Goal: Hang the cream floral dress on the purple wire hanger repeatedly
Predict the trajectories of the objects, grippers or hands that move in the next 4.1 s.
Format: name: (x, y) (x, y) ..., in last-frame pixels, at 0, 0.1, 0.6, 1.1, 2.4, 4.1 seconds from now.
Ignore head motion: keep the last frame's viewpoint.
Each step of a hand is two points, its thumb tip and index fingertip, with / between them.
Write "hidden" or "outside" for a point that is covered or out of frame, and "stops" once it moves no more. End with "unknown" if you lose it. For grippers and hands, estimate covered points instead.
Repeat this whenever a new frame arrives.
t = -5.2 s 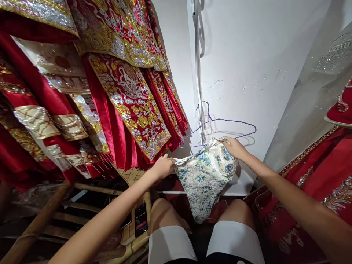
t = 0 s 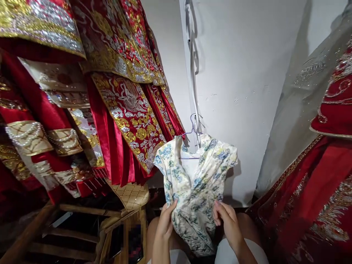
cream floral dress: (194, 189) (193, 188) (195, 181) (199, 183) (207, 169) (221, 204)
left hand: (181, 200)/(180, 192) (181, 201)/(180, 193) (206, 216)/(202, 197) (172, 198)/(168, 197) (213, 204)/(216, 207) (221, 220)/(224, 227)
right hand: (214, 198)/(216, 217) (212, 197)/(213, 215) (216, 194)/(218, 205) (209, 205)/(216, 217) (197, 137)/(196, 143) (215, 204)/(208, 198)

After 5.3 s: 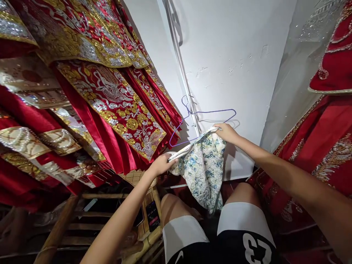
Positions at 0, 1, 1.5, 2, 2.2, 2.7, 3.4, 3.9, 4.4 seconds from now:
cream floral dress: (202, 167) (201, 158) (201, 160) (202, 161) (205, 146) (179, 197) (200, 157) (197, 167) (199, 161)
purple wire hanger: (197, 123) (197, 123) (197, 123) (197, 123) (182, 116) (149, 165) (200, 109) (193, 126) (193, 126)
left hand: (177, 160)/(175, 161) (172, 131)/(175, 129) unknown
right hand: (215, 132)/(211, 134) (221, 122)/(225, 107) unknown

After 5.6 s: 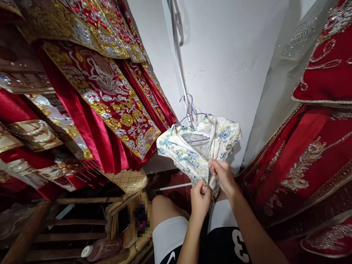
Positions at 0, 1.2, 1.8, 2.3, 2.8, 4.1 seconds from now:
cream floral dress: (200, 153) (199, 157) (199, 165) (212, 194) (204, 189) (191, 169)
left hand: (208, 188)/(205, 192) (182, 124)/(183, 127) (169, 175)/(169, 172) (216, 179)/(222, 184) (192, 174)/(198, 181) (171, 132)/(177, 126)
right hand: (209, 158)/(209, 167) (192, 133)/(196, 141) (200, 180)/(206, 188) (209, 169)/(202, 181) (200, 186)/(183, 174) (205, 149)/(200, 151)

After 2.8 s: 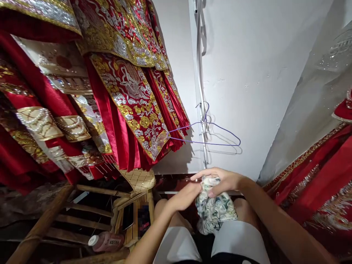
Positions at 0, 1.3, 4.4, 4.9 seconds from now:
cream floral dress: (215, 207) (201, 181) hidden hidden
left hand: (202, 186)/(208, 196) (184, 139)/(190, 134) unknown
right hand: (210, 202)/(193, 185) (218, 162)/(212, 163) (266, 234)/(206, 158) (239, 193)/(220, 193)

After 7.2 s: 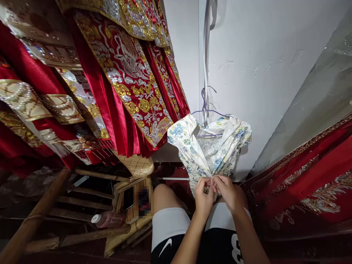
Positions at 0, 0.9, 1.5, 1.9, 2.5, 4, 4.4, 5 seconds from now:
cream floral dress: (209, 154) (209, 150) (217, 154) (212, 156) (204, 155) (212, 180) (203, 176) (213, 197)
left hand: (210, 187)/(214, 185) (218, 185)/(216, 186) (211, 164)/(211, 153) (206, 125)/(206, 128) (199, 128)/(198, 131) (203, 176)/(203, 181) (217, 192)/(219, 194) (201, 162)/(199, 178)
right hand: (211, 179)/(213, 187) (210, 153)/(210, 163) (210, 118)/(211, 128) (207, 125)/(208, 134) (200, 133)/(203, 142) (209, 168)/(205, 173) (200, 161)/(206, 165) (204, 192)/(205, 191)

